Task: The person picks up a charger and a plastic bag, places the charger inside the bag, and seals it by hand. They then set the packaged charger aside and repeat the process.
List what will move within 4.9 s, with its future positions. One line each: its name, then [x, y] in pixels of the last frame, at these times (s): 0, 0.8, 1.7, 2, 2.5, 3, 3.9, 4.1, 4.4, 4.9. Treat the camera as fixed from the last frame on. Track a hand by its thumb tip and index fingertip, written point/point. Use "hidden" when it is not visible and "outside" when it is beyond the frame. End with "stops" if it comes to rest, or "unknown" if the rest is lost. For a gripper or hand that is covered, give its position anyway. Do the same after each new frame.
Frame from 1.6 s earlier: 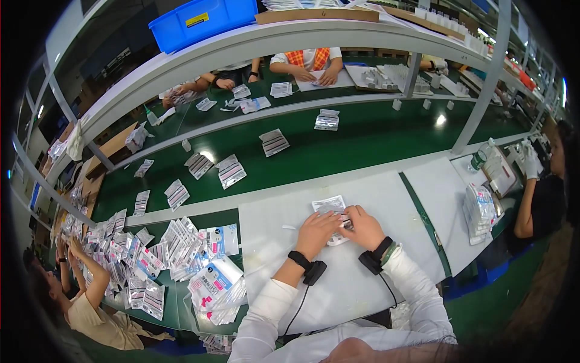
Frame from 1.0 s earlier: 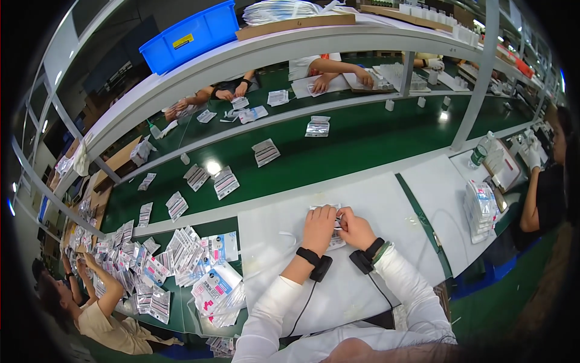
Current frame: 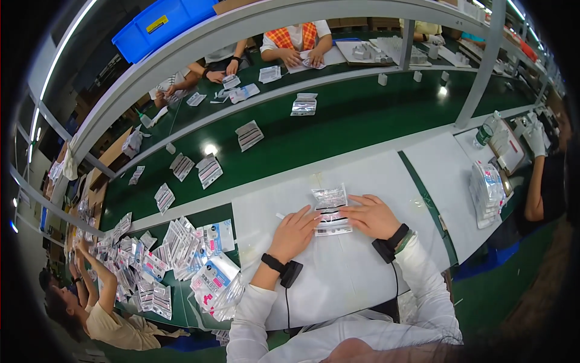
printed plastic bag: [332, 211] [334, 211] [333, 207] [333, 213] [332, 212] [335, 210] [334, 211] [335, 210] [333, 209] [313, 155]
left hand: [310, 232]/[318, 218] [306, 232]/[321, 219] [310, 234]/[326, 224] [303, 236]/[323, 226] [300, 235]/[320, 225] [308, 234]/[324, 219] [322, 228]/[322, 214] [322, 228]/[324, 216] [311, 222]/[315, 214] [234, 273]/[226, 260]
right hand: [353, 223]/[345, 213] [355, 211]/[351, 207] [334, 233]/[337, 229] [461, 256]/[460, 259] [447, 282]/[452, 276] [469, 263]/[469, 259] [356, 220]/[348, 202] [359, 217]/[349, 210] [366, 200]/[357, 191] [336, 151]/[324, 128]

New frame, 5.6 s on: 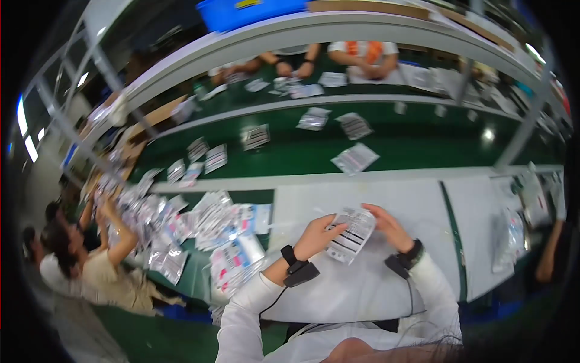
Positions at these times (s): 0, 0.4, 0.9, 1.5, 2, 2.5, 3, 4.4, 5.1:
printed plastic bag: [351, 236] [371, 230] [368, 231] [368, 231] [375, 226] [370, 214] [368, 218] [381, 227] [380, 215]
white charger: [440, 111] [440, 111] [440, 111] [440, 111] [440, 111] [440, 111] [440, 111] [423, 112] [395, 224]
left hand: [339, 227]/[340, 217] [365, 236]/[371, 219] [364, 251]/[367, 246] [360, 239]/[368, 233] [364, 228]/[374, 221] [356, 220]/[370, 208] [354, 225]/[368, 213] [371, 232]/[385, 221] [377, 228]/[382, 222]
right hand: [373, 222]/[365, 204] [379, 222]/[383, 202] [372, 235]/[361, 220] [370, 261]/[361, 214] [376, 230]/[376, 203] [387, 212]/[388, 199] [385, 212]/[388, 198] [420, 118]/[420, 110] [390, 243]/[389, 224]

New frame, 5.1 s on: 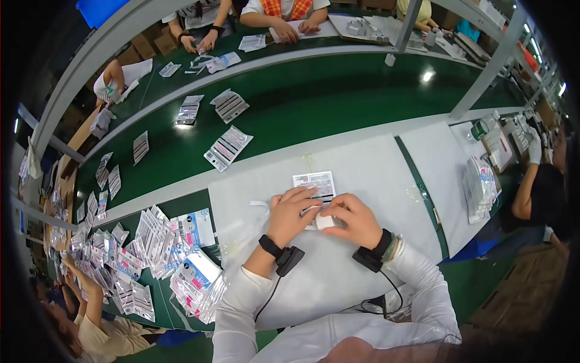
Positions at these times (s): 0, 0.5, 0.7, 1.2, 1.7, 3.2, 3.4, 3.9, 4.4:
white charger: [325, 221] [330, 217] [341, 195] hidden hidden hidden hidden hidden hidden
left hand: [314, 212]/[318, 203] [317, 209]/[320, 201] [325, 207]/[329, 197] [311, 184]/[314, 180] [302, 183]/[305, 177] [303, 212]/[305, 205] [304, 215]/[305, 205] [307, 219]/[308, 207] [301, 217]/[304, 206]
right hand: [333, 227]/[325, 207] [321, 223]/[325, 201] [327, 199]/[332, 181] [326, 199]/[325, 188] [325, 199]/[322, 190] [314, 217]/[317, 212] [309, 223]/[313, 217] [378, 225]/[381, 224] [407, 275]/[407, 275]

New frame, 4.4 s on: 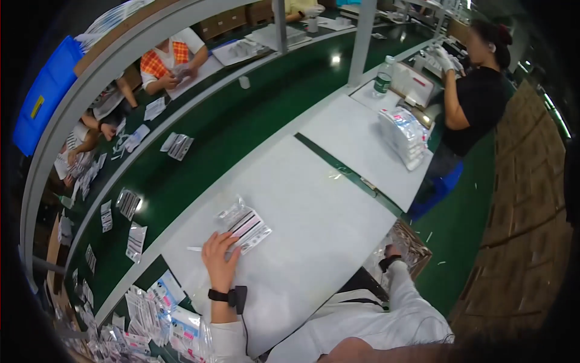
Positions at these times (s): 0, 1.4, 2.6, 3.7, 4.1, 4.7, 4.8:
printed plastic bag: [245, 226] [254, 225] [217, 153] [205, 160] stops
printed plastic bag: hidden hidden [191, 326] [257, 218] [262, 219] stops
left hand: [237, 253]/[234, 243] [244, 249]/[235, 234] [202, 334]/[188, 326] [251, 231]/[243, 212] [268, 230]/[267, 221] [258, 243]/[260, 233] [258, 237]/[259, 228]
right hand: [383, 247]/[384, 247] [268, 228]/[252, 216] [238, 181]/[223, 162] [264, 209]/[252, 182] [264, 214]/[248, 209] [286, 239]/[245, 213] [286, 240]/[244, 211]

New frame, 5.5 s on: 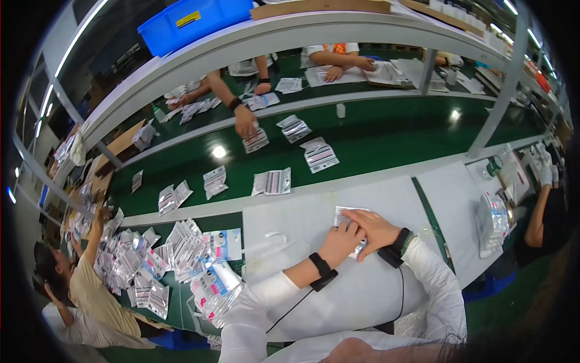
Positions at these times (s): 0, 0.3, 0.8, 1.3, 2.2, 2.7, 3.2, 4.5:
printed plastic bag: [352, 231] [353, 231] [351, 231] [351, 231] [361, 237] [363, 235] [354, 224] [348, 218]
white charger: [341, 111] [341, 111] [341, 111] [341, 111] [341, 111] [308, 113] [356, 228] hidden
left hand: [351, 239]/[358, 230] [347, 239]/[353, 228] [341, 240]/[354, 228] [340, 241]/[352, 230] [353, 248]/[365, 234] [353, 248]/[365, 234] [348, 241]/[358, 232] [345, 218]/[349, 212]
right hand: [360, 260]/[345, 213] [359, 259]/[345, 212] [353, 239]/[347, 210] [353, 233]/[347, 213] [316, 132]/[321, 115] [325, 119]/[320, 109] [366, 244]/[362, 225] [358, 227]/[358, 218]

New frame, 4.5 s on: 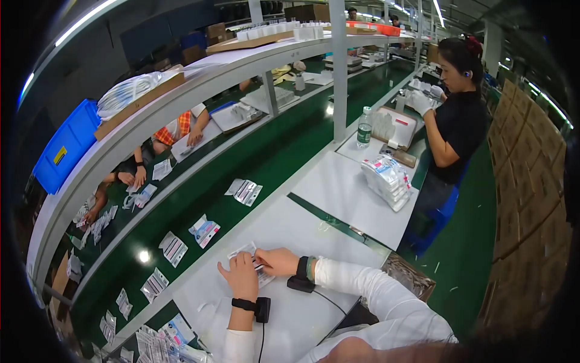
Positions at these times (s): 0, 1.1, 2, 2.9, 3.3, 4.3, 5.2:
printed plastic bag: [251, 264] [264, 265] [267, 255] [270, 254] [274, 257] [270, 258] [282, 252]
left hand: [249, 266]/[249, 259] [258, 288]/[257, 274] [265, 286]/[266, 278] [268, 278]/[266, 272] [269, 279]/[268, 272] [266, 279]/[265, 269] [274, 278]/[275, 261]
right hand: [264, 267]/[259, 260] [284, 272]/[273, 265] [270, 282]/[272, 277] [272, 282]/[274, 275] [357, 233]/[356, 233] [433, 238]/[430, 237] [308, 246]/[289, 245]

